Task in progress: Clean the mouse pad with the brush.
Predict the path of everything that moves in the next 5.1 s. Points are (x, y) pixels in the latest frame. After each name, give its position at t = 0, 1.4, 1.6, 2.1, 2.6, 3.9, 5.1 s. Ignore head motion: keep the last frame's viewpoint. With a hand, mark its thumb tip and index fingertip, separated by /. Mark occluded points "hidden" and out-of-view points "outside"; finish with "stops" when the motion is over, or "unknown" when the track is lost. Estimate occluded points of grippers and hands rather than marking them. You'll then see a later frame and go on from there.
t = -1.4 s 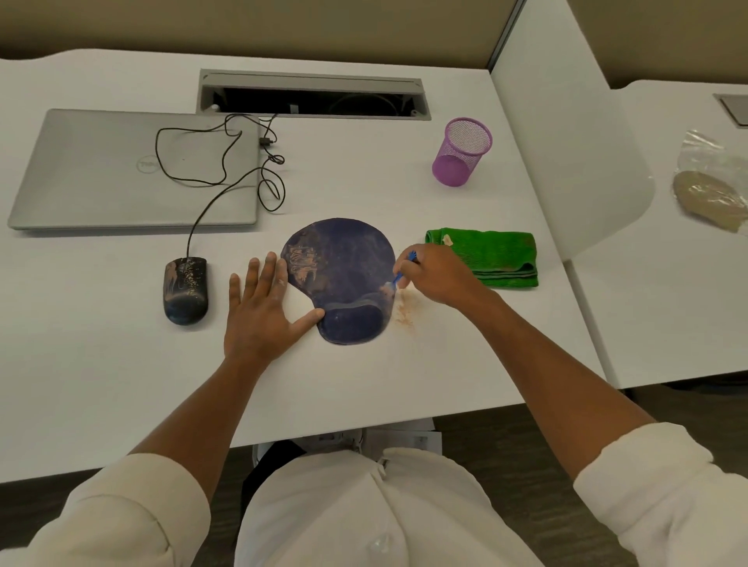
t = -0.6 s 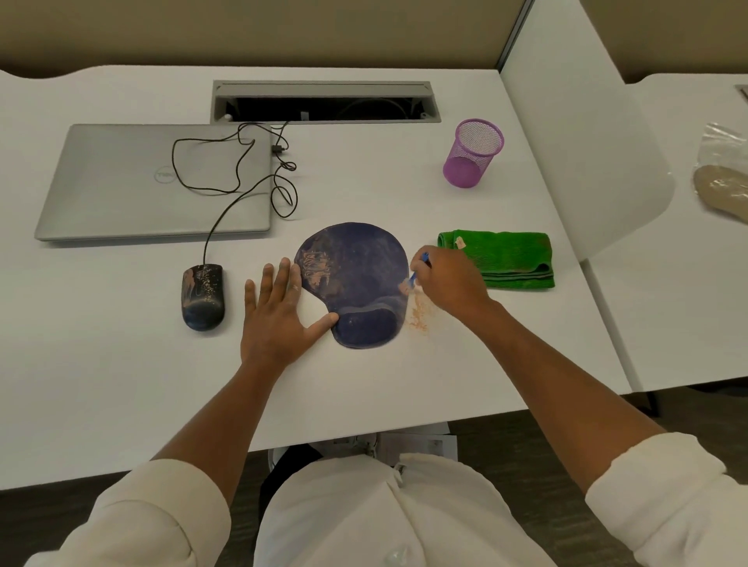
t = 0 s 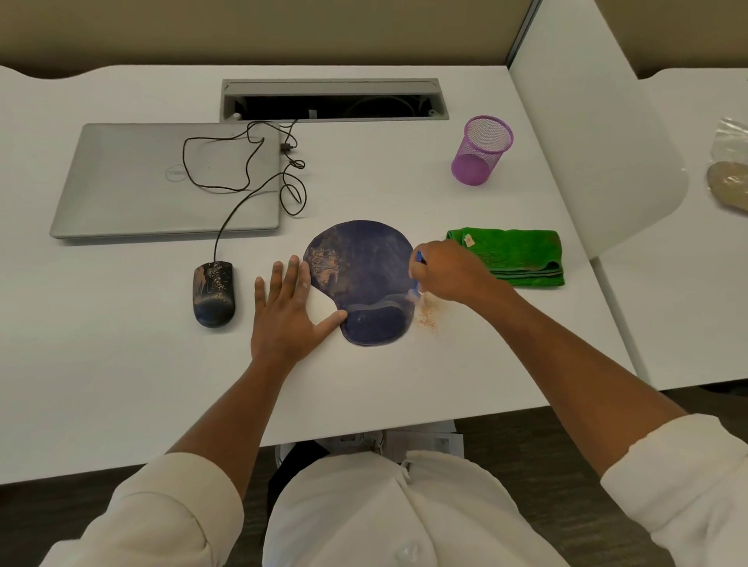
small blue brush: (417, 278) (349, 286) (350, 274) (393, 223) (389, 216) (409, 255) (417, 306)
right hand: (415, 264)/(412, 275) (358, 274)/(358, 288) (358, 266)/(353, 281) (398, 212)/(393, 223) (392, 217)/(390, 224) (413, 244)/(407, 254) (423, 285)/(425, 297)

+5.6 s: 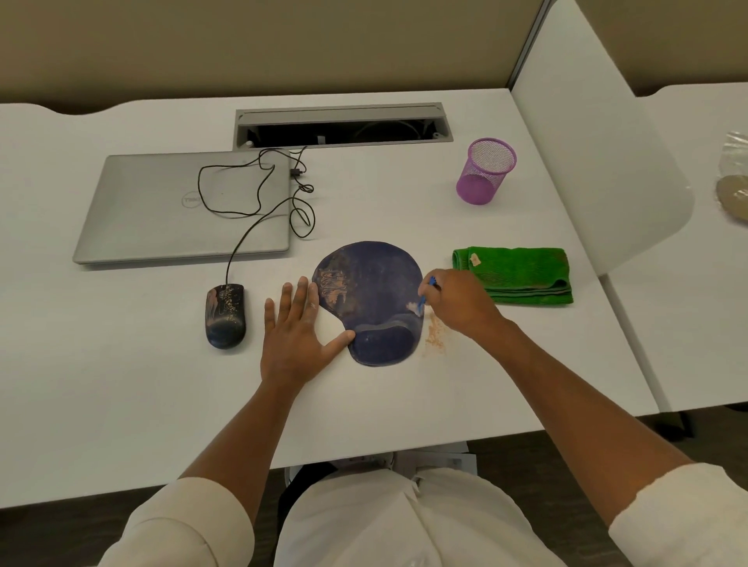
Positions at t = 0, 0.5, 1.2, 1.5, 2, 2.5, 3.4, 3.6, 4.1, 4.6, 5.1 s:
small blue brush: (423, 297) (409, 301) (369, 243) (371, 267) (372, 247) (383, 244) (415, 252) (414, 246) (401, 257) (417, 274) (416, 291)
right hand: (430, 289)/(427, 300) (412, 283)/(408, 294) (374, 231)/(374, 242) (371, 251)/(374, 260) (373, 243)/(373, 248) (386, 238)/(383, 242) (421, 250)/(417, 258) (421, 238)/(415, 248) (407, 253)/(401, 258) (420, 271)/(416, 277) (422, 279)/(413, 291)

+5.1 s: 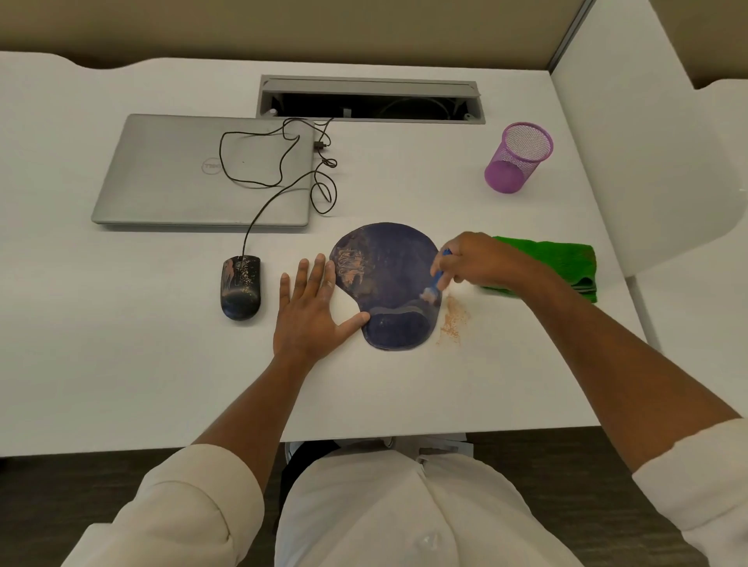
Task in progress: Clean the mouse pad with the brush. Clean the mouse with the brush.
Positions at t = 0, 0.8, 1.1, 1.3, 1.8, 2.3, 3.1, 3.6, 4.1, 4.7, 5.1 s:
small blue brush: (437, 277) (449, 252) (447, 284) (424, 264) (424, 281) (401, 273) (267, 236) (227, 224) (248, 235) (237, 246) (239, 248)
left hand: (365, 310)/(327, 260) (365, 311)/(328, 260) (365, 310)/(327, 260) (366, 311)/(327, 260) (366, 312)/(328, 261) (355, 310)/(317, 256) (261, 310)/(198, 282) (261, 300)/(204, 280) (256, 301)/(206, 282) stops
right hand: (445, 265)/(434, 277) (458, 244)/(448, 253) (453, 273)/(443, 282) (428, 260)/(418, 270) (432, 272)/(422, 282) (408, 267)/(397, 270) (266, 226)/(268, 232) (232, 219)/(225, 222) (249, 227)/(242, 231) (242, 244)/(234, 252) (245, 246)/(241, 251)

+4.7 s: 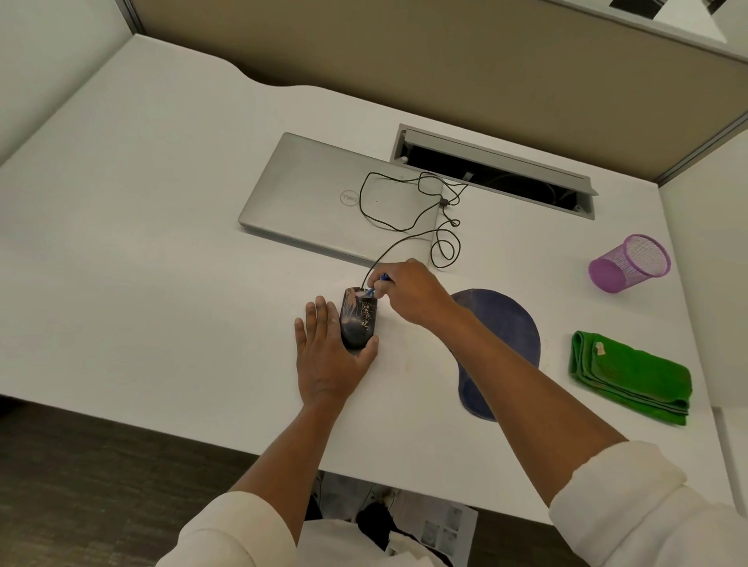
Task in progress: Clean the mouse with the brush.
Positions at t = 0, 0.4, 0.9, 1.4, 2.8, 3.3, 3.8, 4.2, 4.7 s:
small blue brush: (375, 285) (376, 288) (391, 307) (393, 303) (374, 321) (394, 284) (384, 290) (391, 276) (392, 274)
right hand: (381, 285)/(370, 290) (384, 288)/(376, 290) (398, 300)/(390, 306) (397, 300)/(386, 303) (389, 308)/(381, 313) (401, 284)/(392, 283) (391, 285)/(383, 291) (402, 268)/(393, 273) (401, 269)/(392, 275)

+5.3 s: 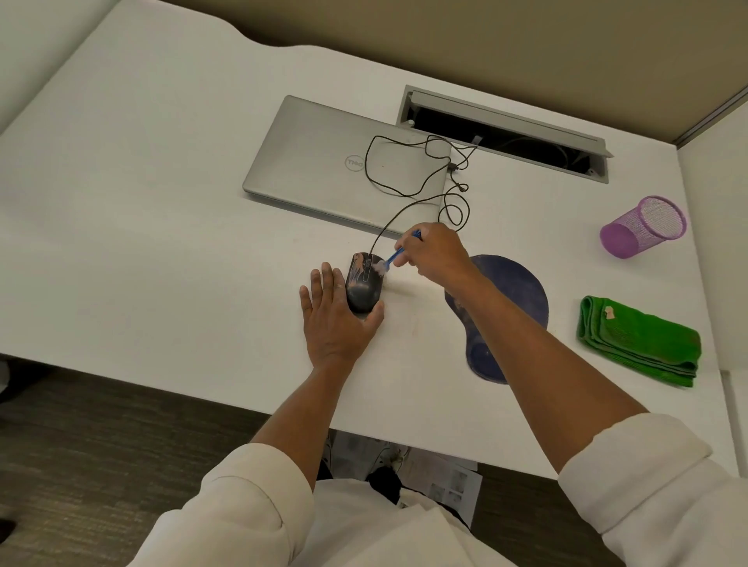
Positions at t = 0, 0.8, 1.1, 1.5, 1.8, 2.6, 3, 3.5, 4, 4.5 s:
small blue brush: (399, 251) (377, 260) (386, 251) (388, 261) (387, 251) (374, 285) (384, 282) (387, 264) (390, 267) (383, 288)
right hand: (407, 239)/(398, 246) (380, 257)/(374, 264) (389, 251)/(380, 256) (397, 258)/(387, 264) (393, 247)/(384, 252) (382, 272)/(372, 282) (396, 270)/(383, 278) (397, 258)/(385, 263) (402, 265)/(386, 266) (397, 279)/(382, 286)

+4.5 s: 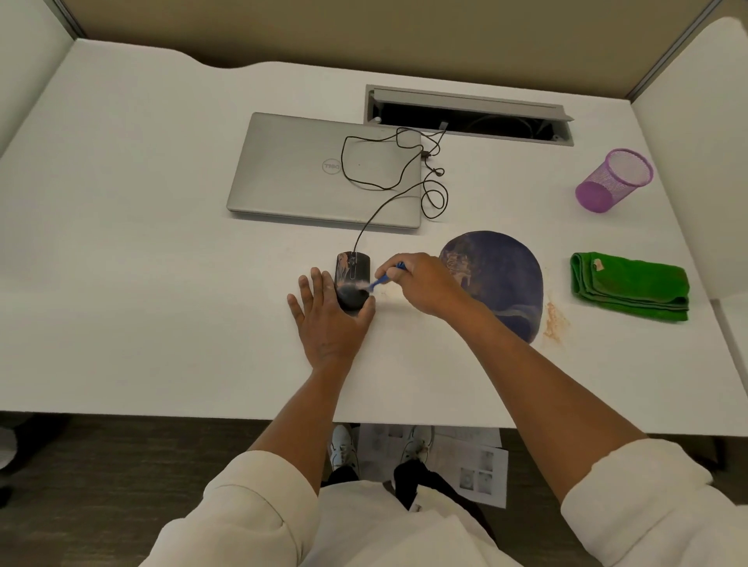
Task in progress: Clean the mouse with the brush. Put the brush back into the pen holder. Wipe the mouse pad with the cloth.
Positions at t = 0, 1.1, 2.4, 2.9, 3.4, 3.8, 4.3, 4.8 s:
small blue brush: (382, 278) (566, 274) (645, 157) (630, 167) (623, 165) stops
left hand: (368, 299)/(320, 273) (499, 284)/(489, 237) (561, 223)/(548, 194) (560, 224)/(547, 196) (561, 224)/(546, 196) (557, 233)/(547, 204) (614, 265)/(609, 237) (622, 301)/(629, 268)
right hand: (394, 267)/(381, 276) (581, 259)/(573, 271) (656, 142)/(657, 138) (638, 154)/(635, 144) (672, 173)/(672, 156) (657, 242)/(658, 223) (670, 288)/(683, 275) (658, 293)/(682, 284)

